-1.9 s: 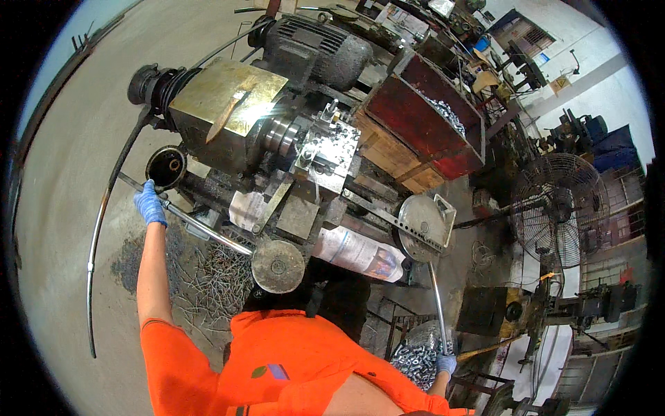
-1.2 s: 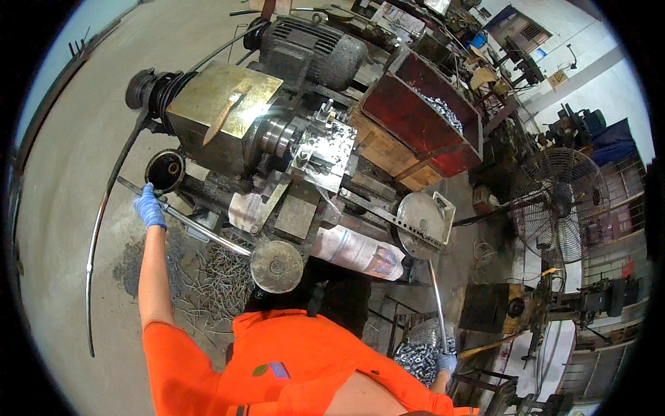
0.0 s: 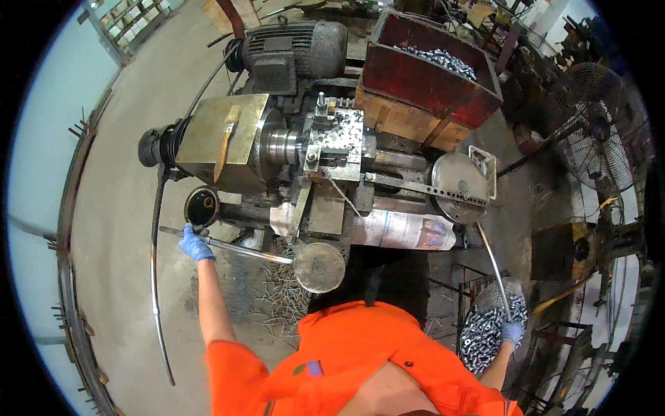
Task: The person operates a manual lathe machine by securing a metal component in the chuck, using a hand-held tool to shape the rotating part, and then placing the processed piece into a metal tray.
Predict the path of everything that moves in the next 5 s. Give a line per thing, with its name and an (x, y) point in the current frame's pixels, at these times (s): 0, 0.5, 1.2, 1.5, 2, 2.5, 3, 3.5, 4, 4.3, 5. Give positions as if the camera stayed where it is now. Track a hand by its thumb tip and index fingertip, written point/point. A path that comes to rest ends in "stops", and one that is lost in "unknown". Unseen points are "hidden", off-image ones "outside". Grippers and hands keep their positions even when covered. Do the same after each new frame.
steel carriage feed lever on disc: (498, 277) (495, 277) (494, 278) (494, 278) (495, 273) (523, 203) stops
steel lathe tool carriage: (335, 144) (332, 144) (332, 144) (333, 144) (334, 142) (337, 144) (315, 144) (298, 151) (306, 147) stops
left hand: (188, 222)/(194, 223) (187, 224)/(193, 225) (187, 224)/(192, 224) (186, 224)/(193, 224) (186, 223)/(192, 225) (194, 224)/(198, 226) (195, 227)/(200, 227) (188, 237)/(199, 238) (250, 243)/(243, 246) (250, 249)/(247, 250) (143, 255)/(139, 251)
right hand: (506, 320)/(511, 326) (502, 325)/(508, 327) (500, 328)/(507, 330) (498, 328)/(508, 330) (494, 283)/(501, 279) (524, 206)/(534, 195) (475, 211)/(479, 205) (393, 236)/(399, 222) (436, 299)/(445, 298) (438, 281)/(445, 278) (305, 169)/(314, 154)

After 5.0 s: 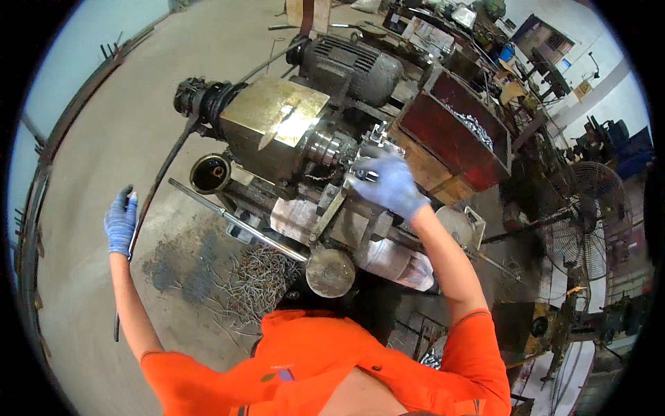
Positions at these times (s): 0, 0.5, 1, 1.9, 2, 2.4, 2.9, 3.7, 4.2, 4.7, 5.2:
long curved chuck clamping lever: (144, 208) (171, 210) (165, 211) stops
wooden-handled brush: (276, 126) (276, 126) (276, 126) (276, 126) (276, 126) (276, 126) (276, 126) (275, 133) (339, 167) (325, 161) (276, 116)
small shiny metal fitting: (346, 156) hidden hidden (358, 217) (362, 217) (367, 220) (414, 197) hidden hidden hidden hidden
left hand: (133, 199)/(129, 193) (176, 244)/(164, 249) (270, 195)/(266, 184) (347, 213)/(360, 214) (352, 216)/(364, 216) (357, 219)/(370, 219) (317, 210)/(327, 220) (278, 151)/(275, 134) (333, 183)/(334, 171) (317, 173)/(318, 161) (269, 140)/(263, 123)
right hand: (352, 181)/(360, 170) (318, 167)/(340, 162) (325, 160)/(345, 158) (350, 253)/(351, 234) (354, 254)/(355, 236) (359, 253)/(361, 236) (409, 216)/(412, 207) (436, 259)/(441, 253) (436, 268)/(438, 266) (441, 273)/(444, 271) (450, 292)/(453, 294)

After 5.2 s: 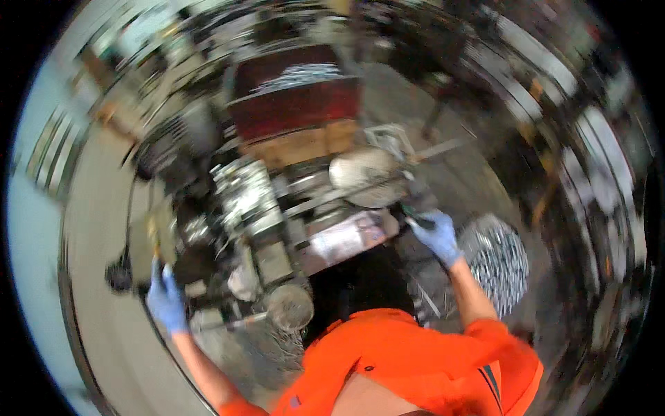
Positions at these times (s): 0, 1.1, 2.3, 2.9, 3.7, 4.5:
small shiny metal fitting: hidden hidden (309, 266) (274, 267) (229, 215) hidden
left hand: (167, 268)/(157, 259) (214, 300)/(217, 309) (288, 275)/(309, 274) (260, 279)/(263, 286) (185, 375)/(183, 378) (200, 395)/(196, 398)
right hand: (412, 221)/(418, 218) (477, 247)/(483, 243) (318, 294)/(306, 284) (282, 306)/(264, 290) (221, 241)/(235, 220) (216, 247)/(223, 224)

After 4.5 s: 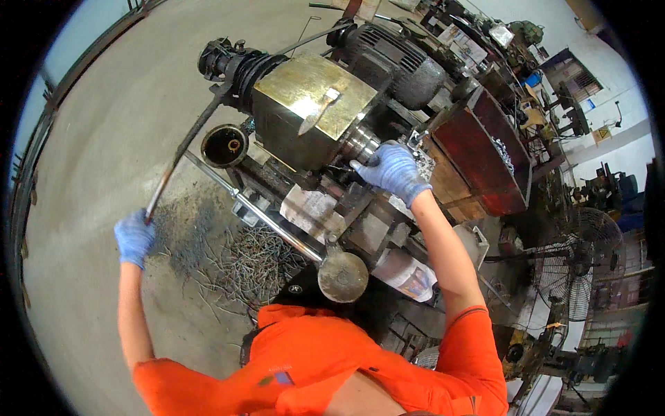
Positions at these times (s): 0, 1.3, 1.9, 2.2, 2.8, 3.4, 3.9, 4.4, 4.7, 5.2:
steel carriage feed lever on disc: (494, 290) hidden (469, 326) (456, 333) stops
steel lathe tool carriage: (418, 166) (418, 166) (405, 176) (408, 177) (406, 175) stops
left hand: (149, 218)/(142, 215) (224, 195)/(218, 189) (198, 152)/(202, 159) (206, 156)/(207, 157) stops
right hand: (356, 166)/(375, 160) (489, 284)/(499, 277) (465, 325)/(469, 332) (450, 370)/(452, 374) (445, 373)/(449, 378) stops

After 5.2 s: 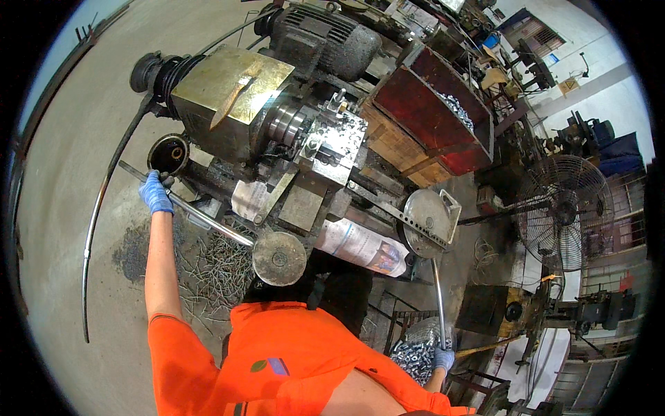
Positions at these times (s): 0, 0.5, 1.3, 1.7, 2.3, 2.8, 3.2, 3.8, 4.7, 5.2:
steel carriage feed lever on disc: (439, 304) (439, 305) (437, 304) (437, 304) (436, 305) (436, 305) (435, 306) (435, 307) (452, 304) (475, 249)
right hand: (438, 346)/(444, 352) (437, 350)/(444, 352) (434, 353)/(440, 355) (433, 350)/(440, 356) (433, 352)/(438, 358) (432, 355)/(436, 358) (430, 355)/(436, 359) (429, 356)/(435, 359) (446, 303)/(456, 301) (458, 250)/(476, 246)

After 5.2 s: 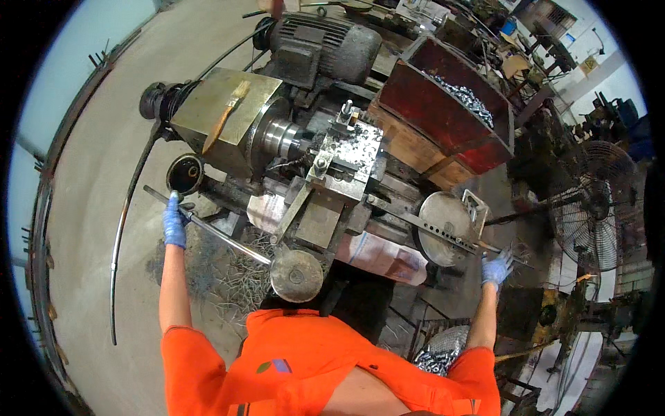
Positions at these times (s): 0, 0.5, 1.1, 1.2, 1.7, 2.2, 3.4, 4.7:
long curved chuck clamping lever: (124, 212) (124, 212) (124, 212) (124, 212) (126, 222) (125, 217) (150, 213) (137, 229)
left hand: (173, 194)/(180, 197) (227, 222)/(221, 219) (222, 234)/(218, 231) (207, 230)/(204, 225) (120, 224)/(118, 220) (123, 216)/(122, 219) (158, 234)/(147, 234) (224, 142)/(220, 124)
right hand: (488, 255)/(507, 250) (450, 301)/(454, 303) (464, 257)/(467, 259) (445, 224)/(447, 225) (309, 132)/(325, 135) (314, 150)/(314, 139) (295, 157)/(320, 153) (372, 286)/(380, 278)

